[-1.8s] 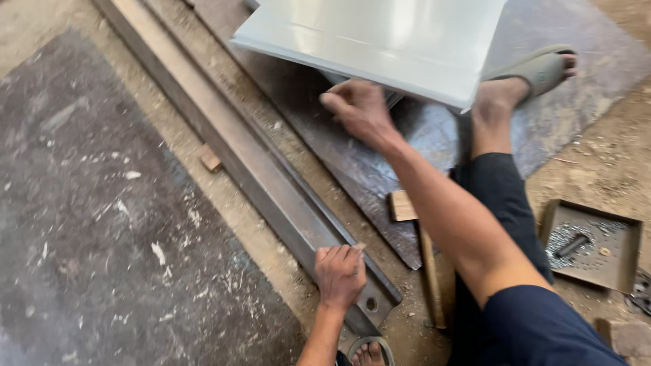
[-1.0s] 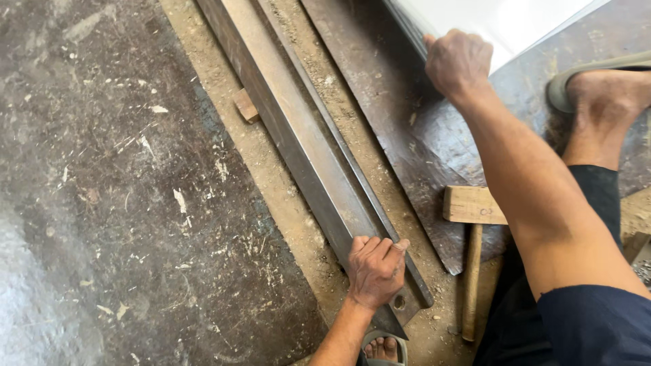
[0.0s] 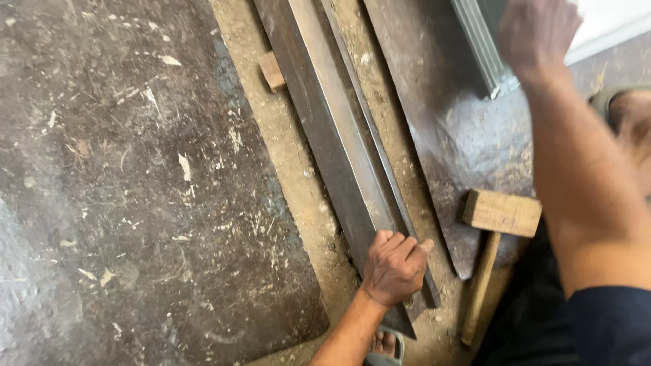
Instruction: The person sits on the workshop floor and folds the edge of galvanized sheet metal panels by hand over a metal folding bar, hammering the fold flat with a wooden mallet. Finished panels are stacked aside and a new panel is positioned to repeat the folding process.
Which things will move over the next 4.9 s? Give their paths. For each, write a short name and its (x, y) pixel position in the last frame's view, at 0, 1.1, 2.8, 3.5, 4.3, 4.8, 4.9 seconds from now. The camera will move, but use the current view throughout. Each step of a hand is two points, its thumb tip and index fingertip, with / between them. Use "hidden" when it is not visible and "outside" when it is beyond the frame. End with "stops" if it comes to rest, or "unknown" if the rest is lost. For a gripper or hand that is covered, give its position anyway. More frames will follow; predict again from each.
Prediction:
galvanized sheet metal panel: (605, 15) (644, 2) outside stops
galvanized sheet metal panel: hidden hidden outside outside outside (247, 300) (266, 275)
left hand: (424, 249)/(429, 241) (431, 261)/(438, 252) outside outside outside outside outside
right hand: (516, 3)/(521, 18) (484, 60)/(502, 70) (490, 324)/(487, 321) outside outside (409, 345)/(426, 353) (415, 314)/(436, 330)

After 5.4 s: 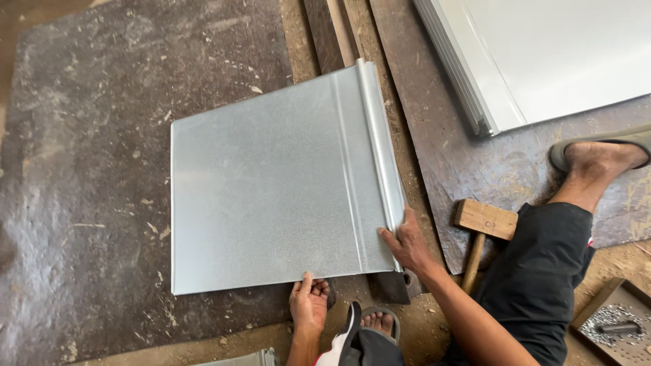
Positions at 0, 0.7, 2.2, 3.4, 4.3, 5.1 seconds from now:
galvanized sheet metal panel: (280, 188) (277, 193) (281, 181) (280, 180) (271, 187) (265, 187)
wooden mallet: (481, 236) (481, 239) (414, 87) (446, 250) (439, 246) (508, 278)
left hand: (308, 276)/(313, 276) (342, 230)/(344, 233) (368, 155)/(362, 138) (372, 162)/(370, 146) (369, 167)/(380, 159) (378, 166)/(380, 163)
right hand: (382, 232)/(398, 248) (462, 263)/(475, 266) (410, 139)/(406, 160) (455, 303)/(449, 328) (446, 301)/(443, 325) (475, 336)/(459, 345)

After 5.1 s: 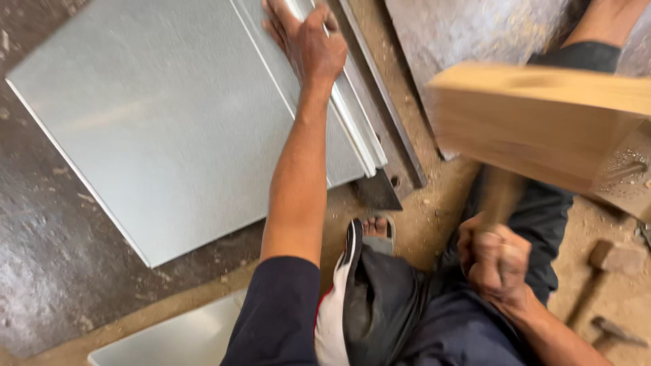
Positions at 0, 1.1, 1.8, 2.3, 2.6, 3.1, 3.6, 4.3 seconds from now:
wooden mallet: (519, 158) (435, 164) (428, 140) (489, 151) (430, 164) (407, 94) (410, 86) outside
right hand: (478, 231)/(460, 242) (445, 227)/(445, 246) (473, 196)/(456, 216) (462, 214)/(451, 237) (455, 217)/(450, 241) (420, 156)/(417, 143) (422, 136)/(422, 152) outside

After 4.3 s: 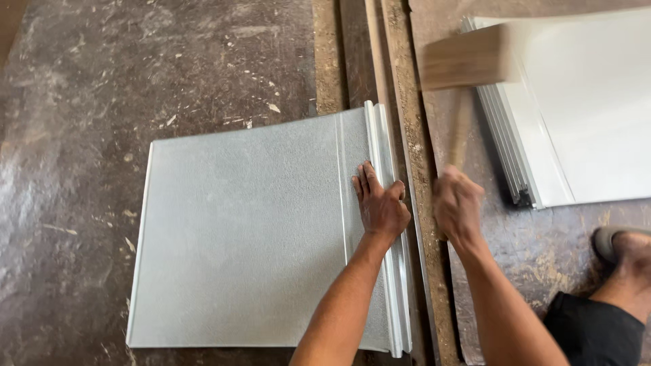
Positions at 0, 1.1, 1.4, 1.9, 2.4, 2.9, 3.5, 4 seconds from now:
wooden mallet: (464, 86) (493, 113) (522, 104) (432, 147) (553, 206) (487, 241) (447, 308) (505, 285)
left hand: (391, 198)/(400, 195) (389, 199)/(398, 199) (392, 199)/(399, 197) (391, 202)/(398, 188) (379, 223)/(374, 200) (376, 225)/(373, 203) stops
right hand: (442, 175)/(434, 198) (449, 184)/(435, 206) (447, 175)/(435, 196) (434, 210)/(433, 234) (502, 315)/(483, 331) (464, 322)/(457, 346) outside (466, 365)/outside

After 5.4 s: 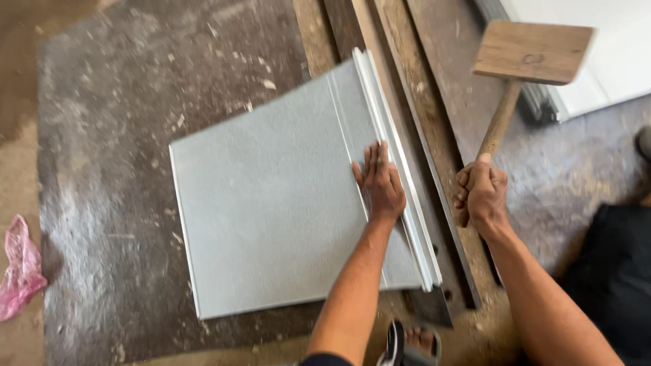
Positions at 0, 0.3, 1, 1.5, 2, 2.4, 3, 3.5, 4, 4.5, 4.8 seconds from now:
galvanized sheet metal panel: (293, 198) (296, 199) (293, 205) (290, 210) (288, 210) (280, 210) (279, 199) (278, 199) (277, 204) stops
wooden mallet: (519, 79) (524, 176) (490, 280) (496, 307) (496, 305) (582, 275) (506, 197) (445, 145) (393, 113) (393, 78) (381, 74)
left hand: (391, 164)/(383, 141) (389, 167)/(381, 144) (410, 227)/(403, 200) (410, 227)/(405, 201) (415, 224)/(405, 198) (401, 175)/(386, 146) (395, 155)/(384, 133) (392, 156)/(382, 133) (389, 154)/(379, 132) stops
right hand: (468, 160)/(458, 185) (477, 232)/(470, 251) (506, 327)/(499, 354) (515, 362)/outside outside (549, 325)/(528, 348) (522, 251)/(505, 269) (481, 198)/(474, 216) (457, 159)/(453, 173) (447, 127)/(443, 143) (443, 114)/(443, 131)

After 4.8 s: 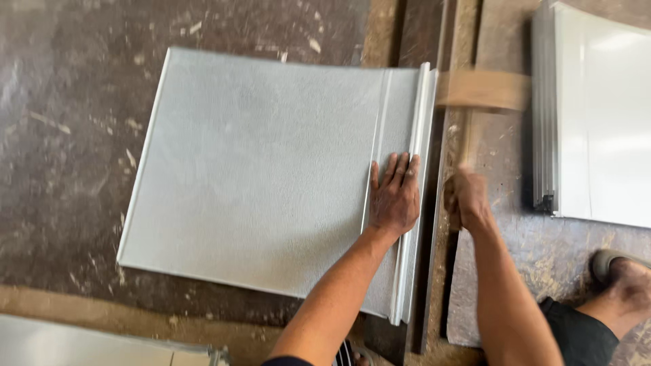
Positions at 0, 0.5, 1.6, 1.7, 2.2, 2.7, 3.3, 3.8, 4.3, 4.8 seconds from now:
galvanized sheet metal panel: (277, 181) (281, 181) (284, 240) (261, 319) outside (400, 219) (417, 241) outside outside hidden
wooden mallet: (478, 110) (558, 115) (495, 310) (498, 315) stops
left hand: (415, 180)/(415, 155) (414, 181)/(415, 156) (339, 314)/(350, 310) outside unknown
right hand: (472, 168)/(465, 184) (492, 154)/(479, 168) outside/(470, 364) outside/(474, 351) (494, 361)/(487, 365) (509, 305)/(496, 333) (526, 256)/(518, 266) outside outside/(645, 284) unknown

